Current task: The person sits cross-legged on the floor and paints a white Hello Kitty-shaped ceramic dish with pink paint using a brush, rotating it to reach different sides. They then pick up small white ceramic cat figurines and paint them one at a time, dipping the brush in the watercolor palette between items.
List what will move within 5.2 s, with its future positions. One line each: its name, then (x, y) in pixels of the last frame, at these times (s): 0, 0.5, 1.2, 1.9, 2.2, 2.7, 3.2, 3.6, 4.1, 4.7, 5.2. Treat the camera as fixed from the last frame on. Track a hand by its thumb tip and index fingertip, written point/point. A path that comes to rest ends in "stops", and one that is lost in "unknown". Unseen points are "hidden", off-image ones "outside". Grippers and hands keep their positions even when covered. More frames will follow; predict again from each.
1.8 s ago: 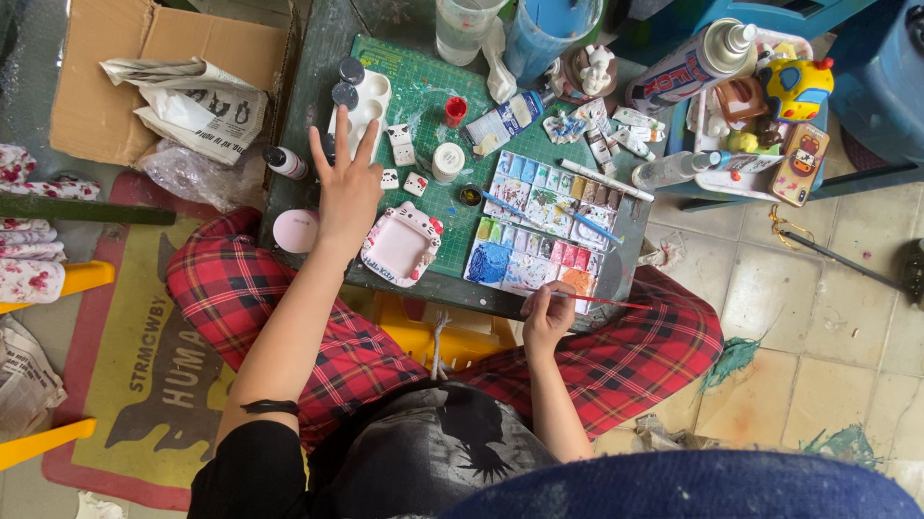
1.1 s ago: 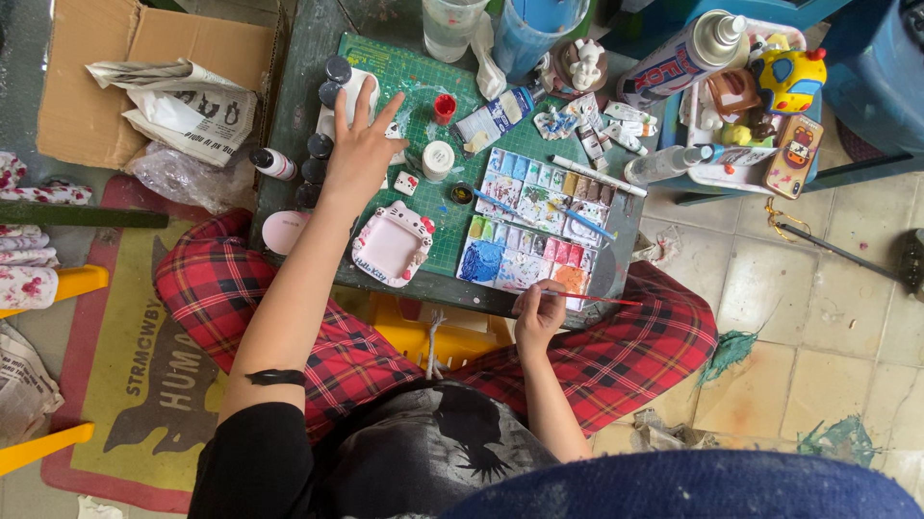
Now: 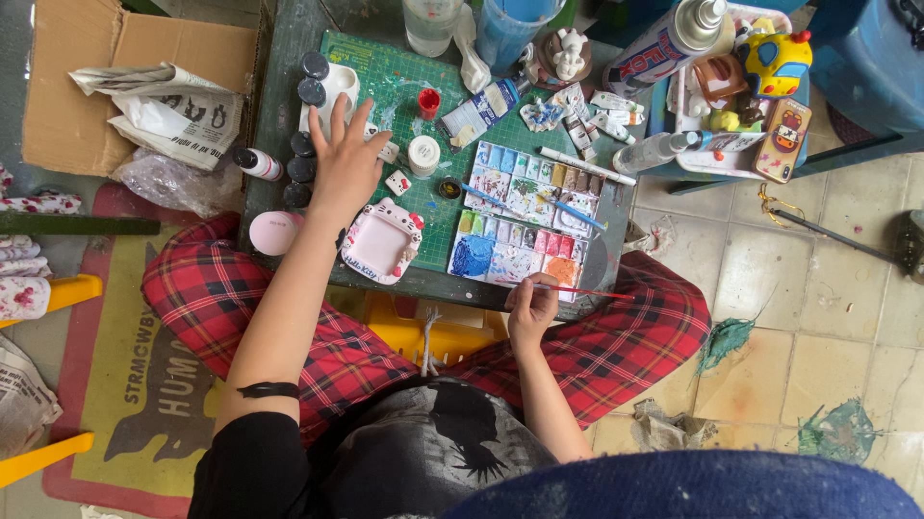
Hello Kitty ceramic dish: (381, 242) (381, 242) (381, 242) (387, 242) (387, 245) (392, 261) (439, 286) (431, 288) (425, 293) (390, 313) (387, 327)
red-handled paintbrush: (573, 290) (573, 291) (534, 316) (521, 326) (516, 331) (492, 328) (499, 346) (497, 345) (504, 346) (604, 261) (598, 261)
left hand: (384, 159)/(391, 134) (370, 174)/(363, 158) (355, 251)/(339, 237) (349, 225)/(360, 230) (347, 229)/(357, 217) (343, 264)/(370, 241) (384, 292)/(412, 258) (381, 283)/(410, 259) (380, 283)/(404, 256) (341, 288)/(403, 268) (333, 290)/(407, 265)
right hand: (526, 271)/(530, 275) (526, 271)/(530, 273) (514, 277)/(515, 270) (512, 278)/(504, 265) (507, 281)/(497, 270) (472, 294)/(473, 279) (485, 306)/(485, 301) (482, 306)/(480, 299) (486, 304)/(480, 295) (591, 251)/(595, 252) (579, 248)/(586, 253)

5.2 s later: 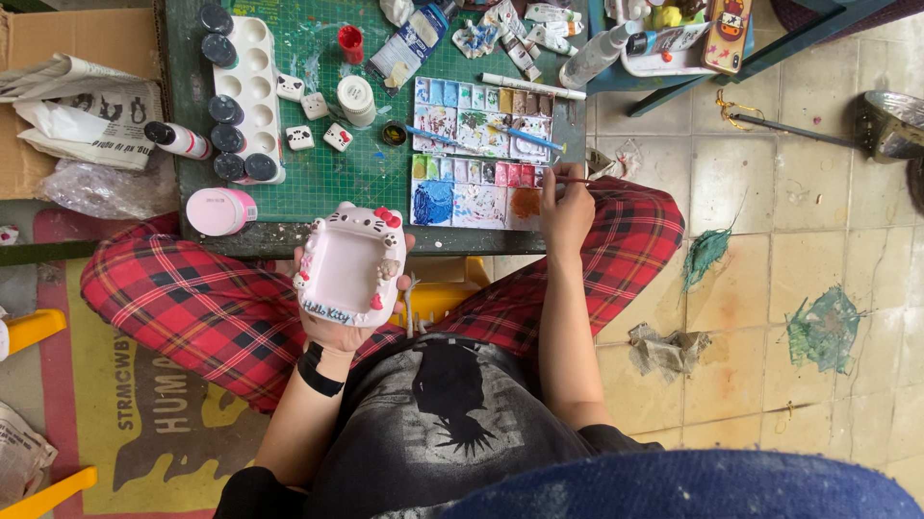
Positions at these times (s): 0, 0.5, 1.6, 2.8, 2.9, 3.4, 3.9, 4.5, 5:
Hello Kitty ceramic dish: (351, 267) (389, 300) (404, 336) (400, 331) (398, 331) stops
red-handled paintbrush: (569, 180) (583, 276) (583, 317) (568, 324) stops
left hand: (293, 248)/(365, 208) (323, 271)/(406, 233) (325, 316)/(417, 258) (323, 307)/(401, 251) (323, 307)/(396, 251) (318, 307)/(404, 250) (319, 308)/(398, 251) (320, 307)/(387, 249) (319, 302)/(391, 248)
right hand: (547, 170)/(555, 175) (538, 266)/(536, 262) (516, 299)/(519, 289) (511, 303)/(519, 291) (507, 301)/(513, 291) (501, 299)/(506, 292) stops

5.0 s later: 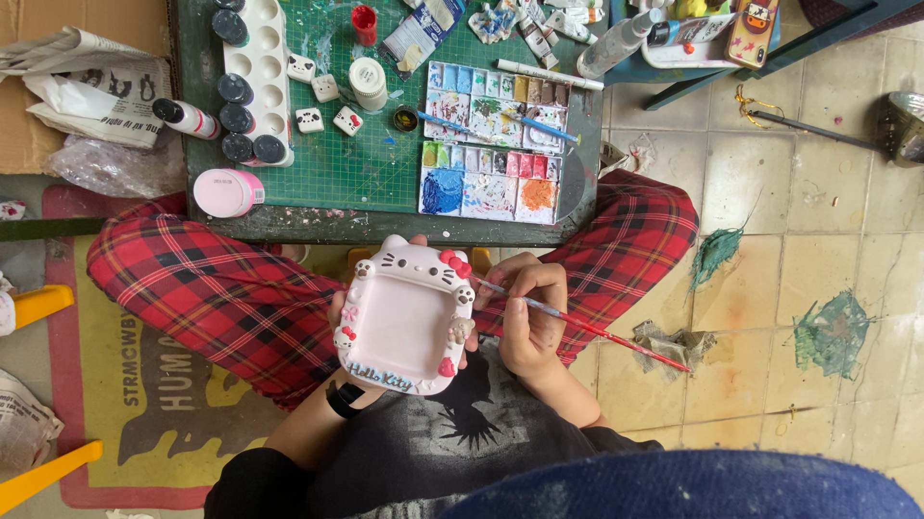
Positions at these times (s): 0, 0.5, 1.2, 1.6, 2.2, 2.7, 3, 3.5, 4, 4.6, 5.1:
Hello Kitty ceramic dish: (403, 317) (398, 314) (391, 299) (387, 302) (383, 304) (384, 303) (381, 302) (391, 285) (382, 268) (367, 258) (371, 256)
red-handled paintbrush: (580, 323) (578, 318) (577, 276) (575, 273) (566, 275) (566, 280) (569, 274) (580, 179) (579, 173) (564, 168) (563, 167)
left hand: (331, 289)/(404, 238) (331, 282)/(419, 236) (366, 255)/(433, 234) (365, 258)/(428, 234) (364, 263)/(424, 246) (371, 267)/(437, 265) (341, 260)/(420, 237) (347, 319)/(395, 222) (388, 315)/(366, 204) (377, 301)/(341, 197) (382, 301)/(348, 197)
right hand: (513, 294)/(516, 290) (514, 290)/(516, 285) (515, 272)/(512, 267) (509, 269)/(505, 263) (507, 273)/(502, 266) (507, 276)/(500, 270) (522, 267)/(517, 262) (556, 159)/(544, 156) (563, 160)/(566, 162) (547, 159)/(550, 158) (545, 156)/(552, 157)

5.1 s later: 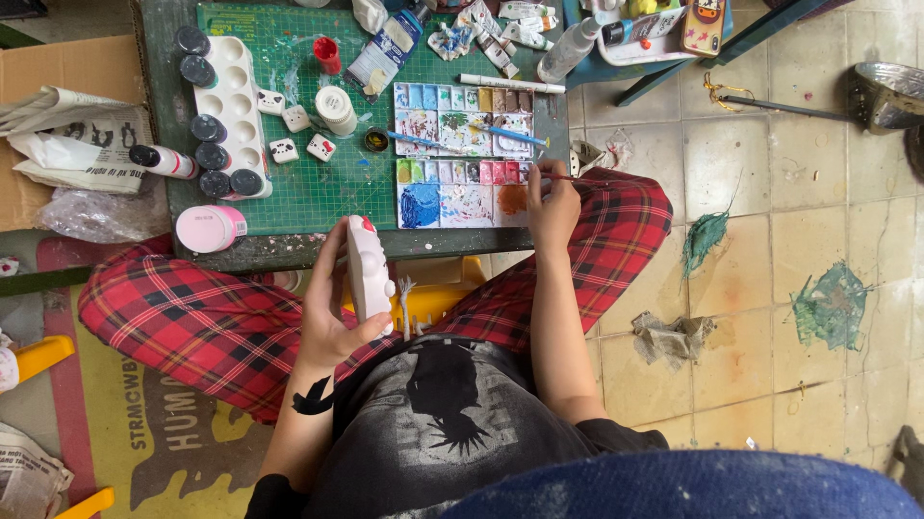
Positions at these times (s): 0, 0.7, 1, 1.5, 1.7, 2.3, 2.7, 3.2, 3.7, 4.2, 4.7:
Hello Kitty ceramic dish: (370, 275) (409, 299) (416, 302) (420, 305) (420, 303) (418, 305) (416, 305) (415, 305) (415, 305) (406, 306) (372, 307)
red-handled paintbrush: (552, 177) (524, 268) (542, 298) (552, 323) (552, 327) (546, 337) (545, 339) (548, 343) (548, 342) (560, 310) (560, 178)
left hand: (383, 318)/(344, 221) (427, 349)/(383, 242) (448, 342)/(389, 250) (450, 342)/(394, 258) (448, 339)/(394, 259) (439, 340)/(397, 268) (439, 341)/(394, 268) (438, 340)/(393, 268) (439, 338)/(392, 268) (435, 347)/(382, 261) (306, 330)/(395, 246)
right hand: (533, 169)/(539, 169) (485, 258)/(490, 256) (484, 276)/(491, 271) (485, 286)/(496, 281) (486, 288)/(499, 281) (477, 296)/(501, 289) (474, 302)/(497, 293) (472, 305)/(497, 295) (471, 303)/(496, 293) (494, 282)/(509, 275) (538, 169)/(541, 167)

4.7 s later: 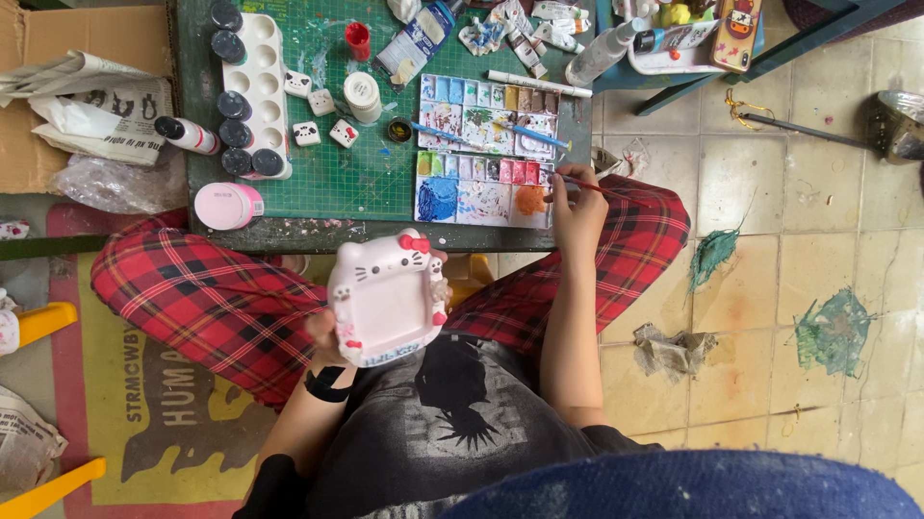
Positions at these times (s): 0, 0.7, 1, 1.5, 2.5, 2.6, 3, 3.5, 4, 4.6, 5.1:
Hello Kitty ceramic dish: (387, 298) (379, 273) (408, 274) (419, 280) (428, 284) stops
red-handled paintbrush: (580, 185) (573, 181) (577, 180) (586, 283) (600, 314) (602, 315) (604, 319) (607, 322) (587, 258) stops
left hand: (321, 315)/(414, 239) (401, 325)/(387, 219) (440, 313)/(388, 222) (462, 305)/(403, 265) (465, 303)/(419, 275) stops
right hand: (558, 174)/(562, 172) (545, 168)/(553, 171) (558, 163)/(560, 169) (525, 280)/(524, 275) (527, 299)/(520, 288) (526, 302)/(519, 290) (523, 305)/(516, 290) (526, 309)/(517, 297) (530, 272)/(520, 274) stops

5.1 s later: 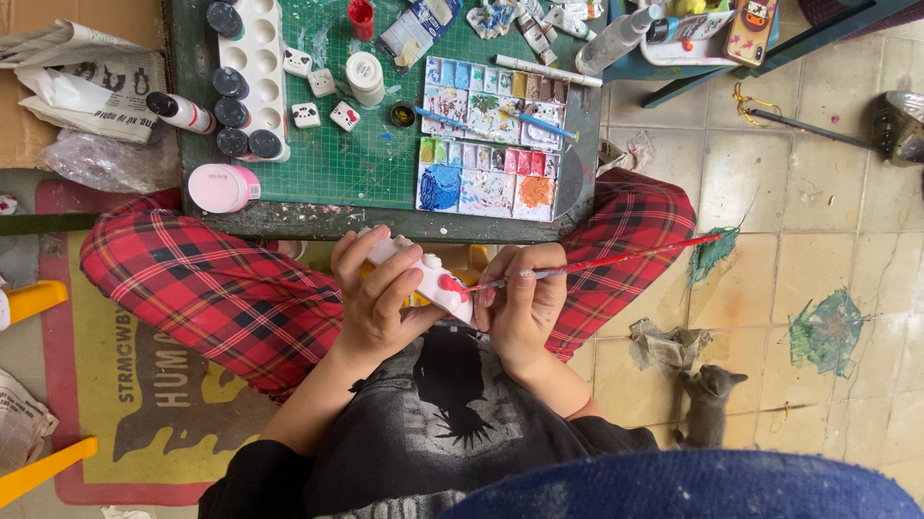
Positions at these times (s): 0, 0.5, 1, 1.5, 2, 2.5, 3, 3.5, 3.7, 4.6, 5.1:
Hello Kitty ceramic dish: (427, 281) (428, 281) (421, 273) (422, 273) (425, 275) (432, 275) (431, 275) (432, 274) (432, 274) (419, 304) (426, 305)
red-handled paintbrush: (593, 264) (594, 265) (612, 306) (615, 309) (610, 296) (606, 308) (607, 310) (607, 315) (607, 315) (592, 274) (570, 314)
left hand: (461, 298)/(419, 275) (461, 298)/(421, 277) (459, 289)/(437, 283) (458, 288)/(438, 282) (462, 293)/(423, 271) (463, 295)/(415, 255) (465, 298)/(416, 253) (463, 296)/(415, 254) (462, 295)/(414, 255) (396, 371)/(444, 238) (395, 364)/(460, 247)
right hand: (527, 271)/(518, 271) (529, 269)/(519, 269) (533, 301)/(530, 285) (531, 295)/(529, 283) (548, 289)/(541, 281) (542, 292)/(530, 283) (531, 296)/(519, 283) (528, 299)/(518, 282) (526, 299)/(519, 282) (544, 258)/(543, 248) (496, 282)/(512, 274)

